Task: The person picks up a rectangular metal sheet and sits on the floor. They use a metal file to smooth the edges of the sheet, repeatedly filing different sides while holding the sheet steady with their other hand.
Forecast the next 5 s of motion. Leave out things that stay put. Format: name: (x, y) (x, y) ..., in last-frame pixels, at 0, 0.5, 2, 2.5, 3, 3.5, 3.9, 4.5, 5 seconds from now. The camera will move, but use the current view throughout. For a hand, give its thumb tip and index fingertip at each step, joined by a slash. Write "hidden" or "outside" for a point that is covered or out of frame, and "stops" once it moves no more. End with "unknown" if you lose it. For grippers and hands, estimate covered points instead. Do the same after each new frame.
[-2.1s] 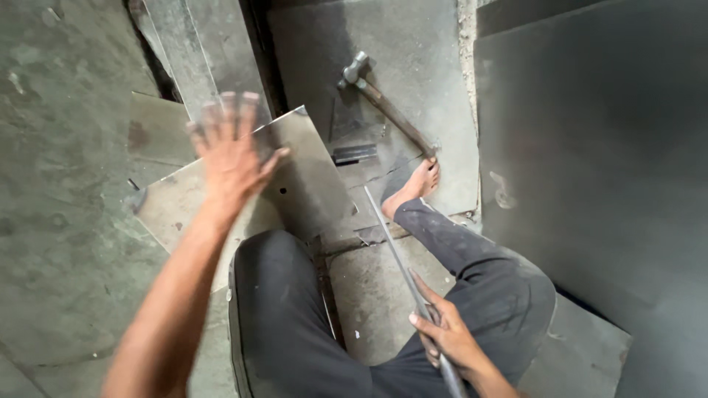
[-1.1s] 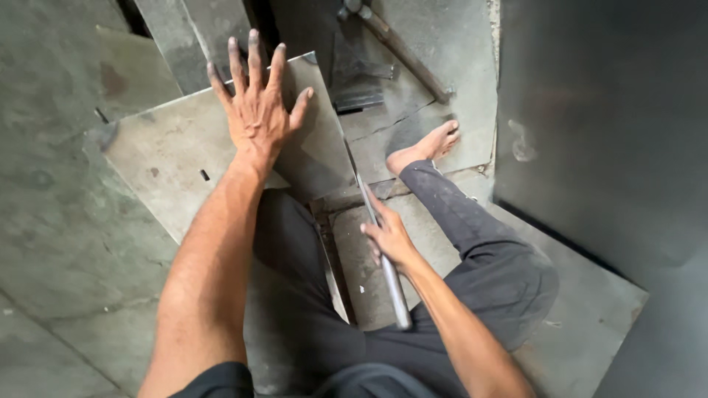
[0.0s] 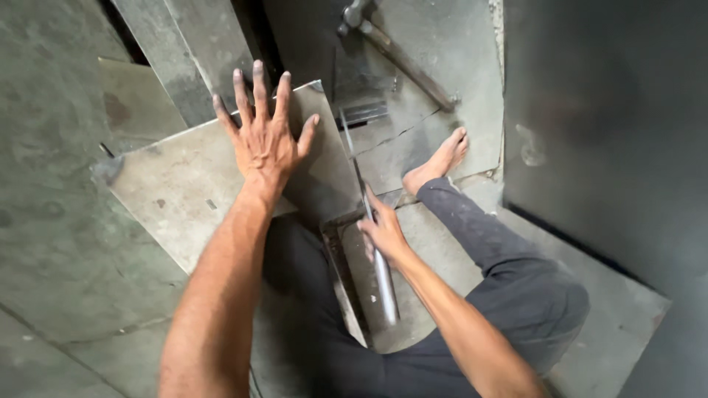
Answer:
long metal file: (368, 212) (374, 269) (365, 282) (367, 230) (391, 283) (359, 224) (384, 263) (354, 242) (351, 287)
left hand: (315, 116)/(284, 72) (317, 117)/(286, 72) (313, 124)/(281, 79) (311, 121)/(276, 72) (308, 123)/(272, 71) stops
right hand: (362, 239)/(370, 194) (366, 278)/(372, 229) (356, 295)/(367, 243) (354, 239)/(362, 206) (373, 276)/(372, 227) (356, 252)/(366, 210) (365, 263)/(364, 219) (355, 242)/(357, 229) (349, 262)/(353, 279)

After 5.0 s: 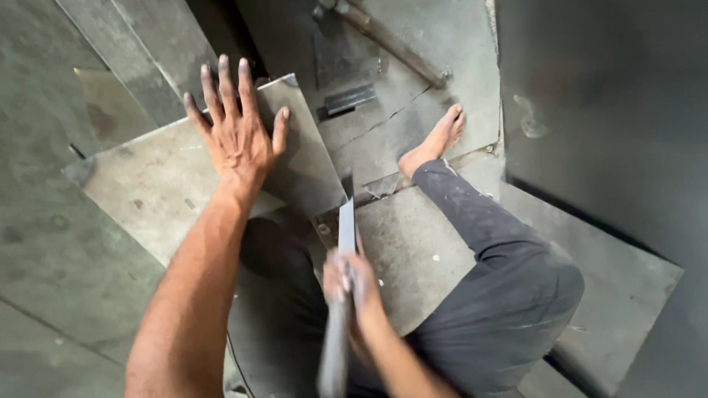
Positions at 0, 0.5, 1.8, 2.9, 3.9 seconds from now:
long metal file: (344, 276) (351, 269) (360, 198) (352, 171) (378, 156)
rectangular metal sheet: (212, 172) (214, 174) (214, 173) (228, 200) (242, 206)
left hand: (285, 108)/(242, 61) (286, 106)/(240, 56) (278, 102)/(234, 58) (318, 136)/(292, 86) (263, 112)/(221, 71)
right hand: (342, 251)/(346, 269) (343, 240)/(337, 255) (358, 214)/(360, 179) (357, 190)/(359, 162) (374, 171)/(382, 144)

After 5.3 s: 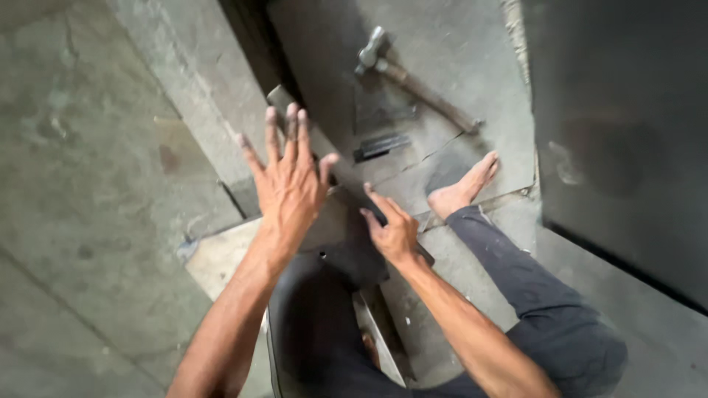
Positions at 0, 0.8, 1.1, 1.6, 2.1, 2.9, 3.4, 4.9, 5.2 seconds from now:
long metal file: (352, 182) (379, 241) (367, 207) (388, 263) (363, 202) (438, 266) (390, 242) (411, 286) (409, 278)
rectangular metal sheet: (288, 260) (288, 260) (288, 260) (288, 260) (288, 260) (283, 271) (280, 279) (274, 281) (271, 282)
left hand: (346, 183)/(314, 141) (369, 216)/(338, 172) (351, 193)/(320, 152) (380, 224)/(342, 176) (348, 193)/(320, 152) (325, 178)/(310, 133) (318, 177)/(285, 143) (326, 183)/(299, 143) (324, 183)/(299, 142)
right hand: (374, 231)/(378, 211) (394, 261)/(392, 234) (384, 241)/(386, 221) (385, 245)/(387, 224) (380, 239)/(381, 215) (424, 274)/(430, 223) (393, 275)/(393, 223) (397, 295)/(397, 236) (401, 301)/(393, 237)

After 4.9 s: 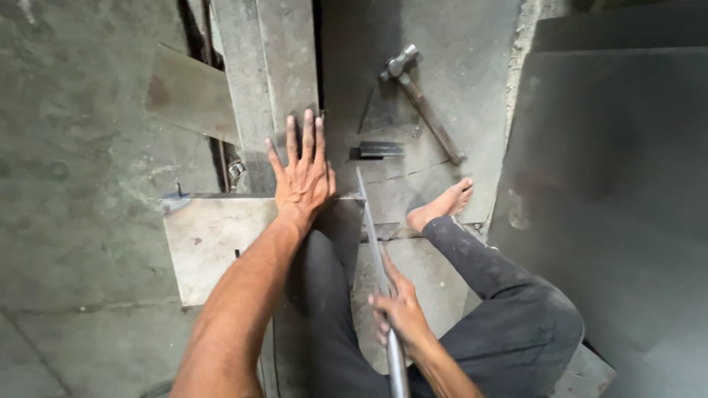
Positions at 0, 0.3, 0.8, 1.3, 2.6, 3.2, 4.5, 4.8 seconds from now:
long metal file: (382, 282) (382, 274) (400, 296) (379, 292) (384, 299) (387, 302) (370, 275) (361, 254)
rectangular metal sheet: (263, 245) (263, 245) (283, 223) stops
left hand: (325, 167)/(315, 121) (325, 166)/(316, 120) (373, 193)/(362, 191) (369, 179)/(342, 184) (356, 188)/(338, 186) (365, 199)/(334, 197) (354, 173)/(344, 175) (358, 157)/(334, 157)
right hand: (368, 288)/(377, 234) (371, 293)/(375, 234) (389, 315)/(389, 260) (369, 308)/(370, 254) (366, 299)/(373, 246) (368, 286)/(377, 230) (360, 284)/(359, 246) (351, 277)/(357, 234)

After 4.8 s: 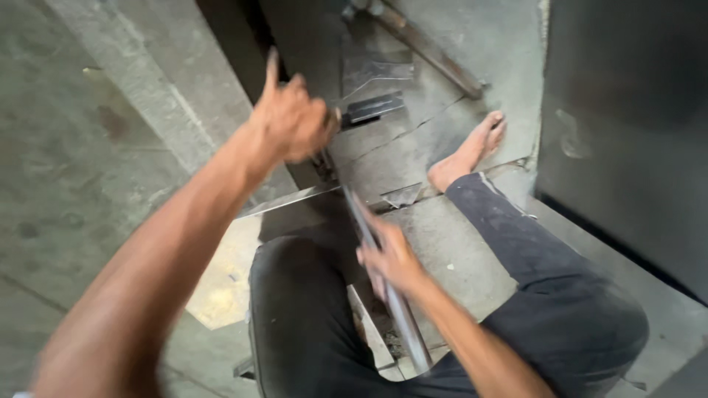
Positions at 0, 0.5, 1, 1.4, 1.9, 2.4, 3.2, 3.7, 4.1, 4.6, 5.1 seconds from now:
long metal file: (371, 241) (369, 288) (355, 233) (366, 274) (343, 232) (384, 257) (389, 272) (383, 252) (408, 293) (364, 220) (364, 285)
left hand: (338, 132)/(312, 139) (346, 193)/(324, 195) (328, 156)/(314, 150) (340, 178)/(321, 179) (321, 137)/(320, 128) (333, 166)/(323, 167) (329, 171)/(313, 175) (330, 158)/(312, 158) (341, 176)/(315, 179) (334, 133)/(304, 144) (341, 185)/(319, 178)
right hand: (366, 266)/(365, 215) (369, 318)/(372, 258) (353, 271)/(358, 234) (358, 302)/(362, 254) (346, 254)/(352, 205) (381, 278)/(371, 224) (368, 265)/(360, 211) (376, 265)/(366, 214) (402, 309)/(383, 246) (365, 252)/(360, 201) (366, 301)/(366, 250)

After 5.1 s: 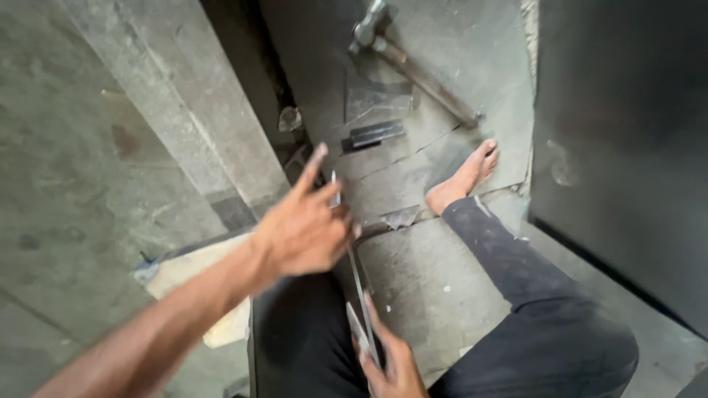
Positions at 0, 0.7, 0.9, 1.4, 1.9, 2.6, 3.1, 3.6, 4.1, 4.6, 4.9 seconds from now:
long metal file: (363, 304) (350, 284) (353, 293) (341, 241) (398, 292) (388, 304) (365, 246) (387, 298) (373, 309) (339, 237) (352, 257)
left hand: (343, 207)/(323, 200) (327, 213)/(323, 201) (331, 221)/(324, 213) (336, 155)/(328, 136) (330, 194)/(314, 197) (334, 202)/(307, 207) (311, 169)/(305, 170) (329, 211)/(315, 212) (351, 224)/(319, 221) (335, 144)/(298, 152) (321, 175)/(306, 174)
right hand: (364, 320)/(364, 270) (345, 308)/(350, 264) (351, 328)/(350, 275) (344, 269)/(349, 222) (395, 319)/(379, 256) (380, 299)/(372, 248) (367, 275)/(362, 227) (381, 319)/(375, 261) (373, 333)/(376, 284) (341, 275)/(344, 233) (348, 281)/(347, 232)

